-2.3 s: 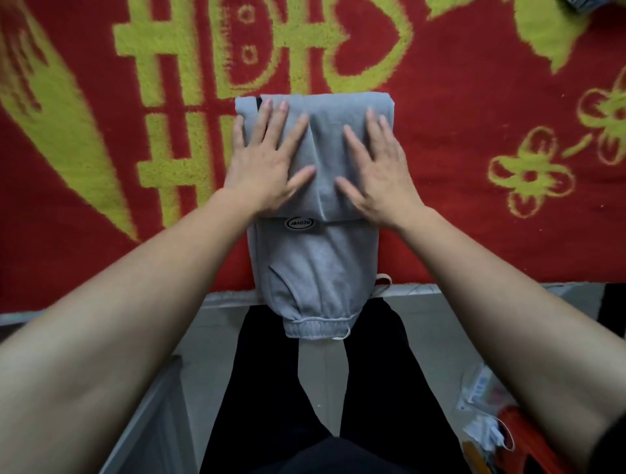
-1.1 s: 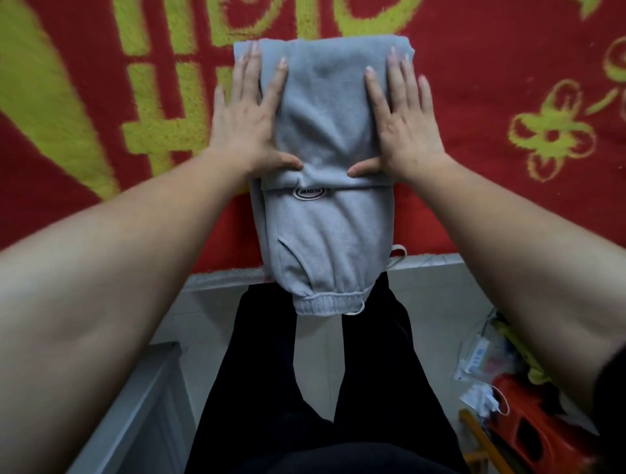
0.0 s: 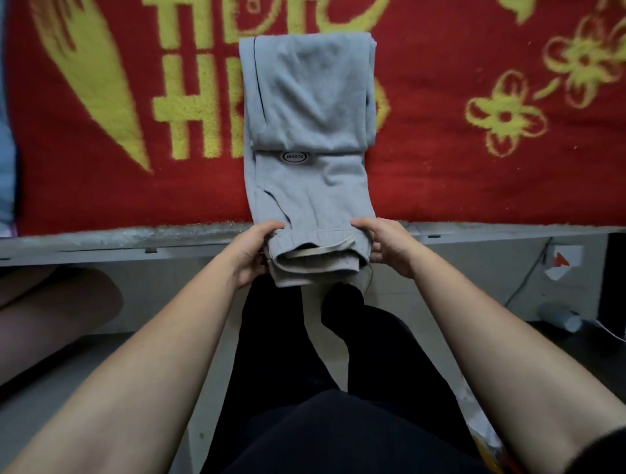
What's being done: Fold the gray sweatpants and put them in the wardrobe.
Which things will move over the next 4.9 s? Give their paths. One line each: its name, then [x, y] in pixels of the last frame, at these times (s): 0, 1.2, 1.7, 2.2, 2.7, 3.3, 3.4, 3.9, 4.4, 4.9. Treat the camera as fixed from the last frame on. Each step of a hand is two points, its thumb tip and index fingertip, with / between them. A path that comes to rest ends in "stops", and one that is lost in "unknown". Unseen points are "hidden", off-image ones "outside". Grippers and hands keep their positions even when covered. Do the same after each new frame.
gray sweatpants: [309, 161] [300, 85] [294, 74] [303, 82] [304, 76] [298, 71] [292, 69] [194, 240] hidden hidden
left hand: [285, 228]/[285, 235] [279, 55]/[259, 51] [273, 86]/[254, 45] [273, 144]/[290, 89] [277, 140]/[288, 91] [259, 124]/[282, 73] [258, 117]/[281, 65] [132, 345]/[129, 192] unknown
right hand: [350, 224]/[350, 228] [341, 53]/[358, 82] [326, 97]/[357, 50] [326, 140]/[320, 89] [332, 135]/[318, 94] [326, 110]/[312, 76] [330, 104]/[315, 67] [280, 285]/[216, 186] unknown

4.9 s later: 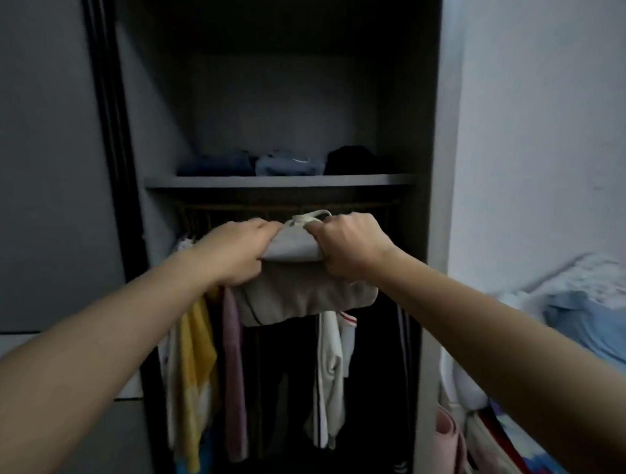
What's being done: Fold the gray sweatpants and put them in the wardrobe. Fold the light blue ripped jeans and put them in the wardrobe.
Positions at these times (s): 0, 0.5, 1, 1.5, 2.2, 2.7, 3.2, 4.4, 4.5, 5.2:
gray sweatpants: [301, 274] [247, 142] [298, 114] [310, 114] [335, 143] [334, 144] [334, 147] [302, 148] [302, 148] hidden
left hand: [255, 254]/[284, 222] [199, 115]/[219, 80] [267, 91]/[279, 66] [286, 96]/[292, 82] [318, 151]/[327, 151] [325, 141]/[324, 150] [331, 139]/[327, 146] [302, 161]/[299, 141] [302, 174]/[300, 150] outside
right hand: [328, 255]/[315, 236] [263, 110]/[252, 89] [307, 86]/[304, 67] [320, 93]/[315, 78] [353, 152]/[347, 148] [343, 135]/[344, 143] [342, 146]/[346, 148] [332, 162]/[344, 144] [341, 179]/[352, 157] outside

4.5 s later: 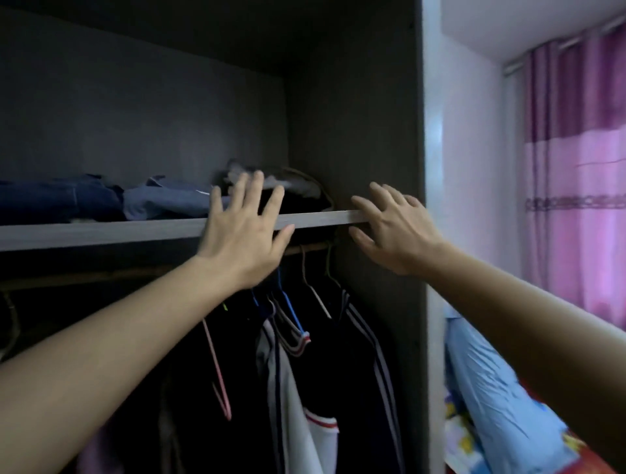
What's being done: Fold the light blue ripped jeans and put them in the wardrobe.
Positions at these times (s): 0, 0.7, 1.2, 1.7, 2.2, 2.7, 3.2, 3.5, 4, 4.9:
left hand: [291, 222]/[275, 183] outside outside outside outside outside outside outside outside outside
right hand: [351, 226]/[355, 193] outside unknown

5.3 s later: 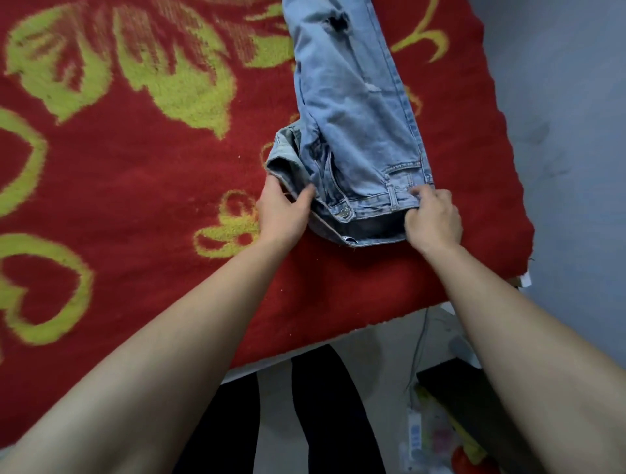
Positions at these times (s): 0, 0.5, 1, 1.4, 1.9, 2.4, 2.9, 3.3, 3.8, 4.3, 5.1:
light blue ripped jeans: [352, 132] [255, 97] hidden hidden outside outside outside outside outside hidden [27, 107]
left hand: [315, 185]/[288, 169] [36, 197]/[30, 150] unknown
right hand: [418, 212]/[413, 188] [400, 185]/[401, 176] unknown

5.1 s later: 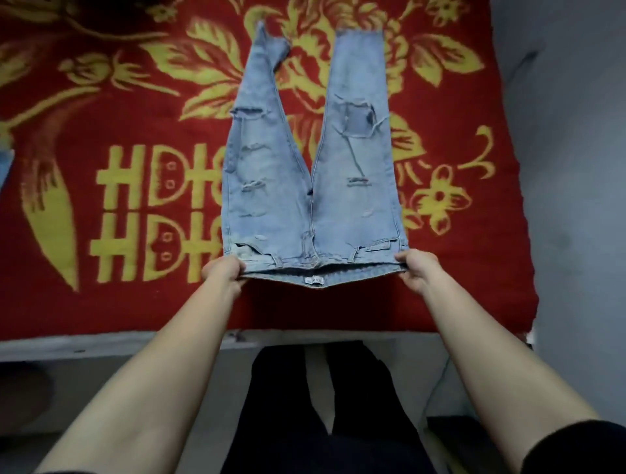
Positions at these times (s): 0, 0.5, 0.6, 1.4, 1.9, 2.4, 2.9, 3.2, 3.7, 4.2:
light blue ripped jeans: [313, 181] [310, 236] [311, 238] [305, 238] [305, 242] [308, 235] [285, 226] [286, 229] [274, 222] [284, 247]
left hand: [244, 271]/[241, 260] [258, 312]/[250, 306] [260, 314]/[243, 306] [304, 311]/[310, 306] [389, 303]/[370, 298] [382, 297]/[368, 294] [253, 300]/[250, 303] [252, 309]/[242, 306] [245, 249]/[233, 255] [249, 279]/[244, 288]
right hand: [393, 262]/[391, 255] [379, 311]/[385, 304] [382, 315]/[389, 305] [376, 318]/[365, 309] [387, 232]/[388, 234] [362, 223]/[359, 215] [245, 221]/[247, 212] [235, 229]/[239, 218] [284, 199]/[300, 189] [296, 265]/[306, 268]

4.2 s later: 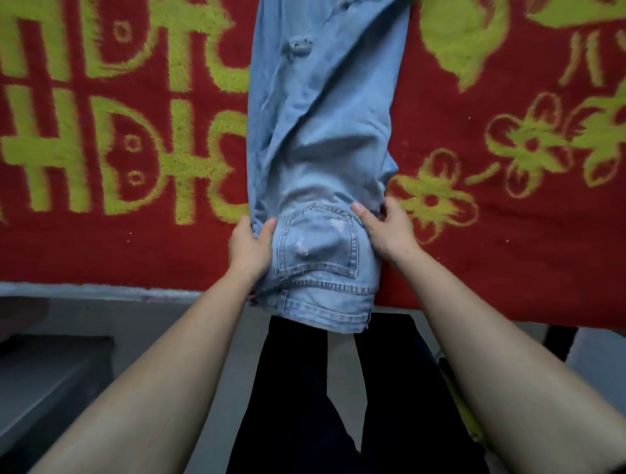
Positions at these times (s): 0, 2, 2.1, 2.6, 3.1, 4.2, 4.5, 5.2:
light blue ripped jeans: [323, 161] [333, 62] [334, 54] [340, 52] [327, 54] [319, 32] [320, 25] [321, 139]
left hand: [272, 220]/[262, 232] outside outside outside outside unknown
right hand: [352, 207]/[365, 211] outside outside outside outside outside outside [365, 34]/[363, 28]

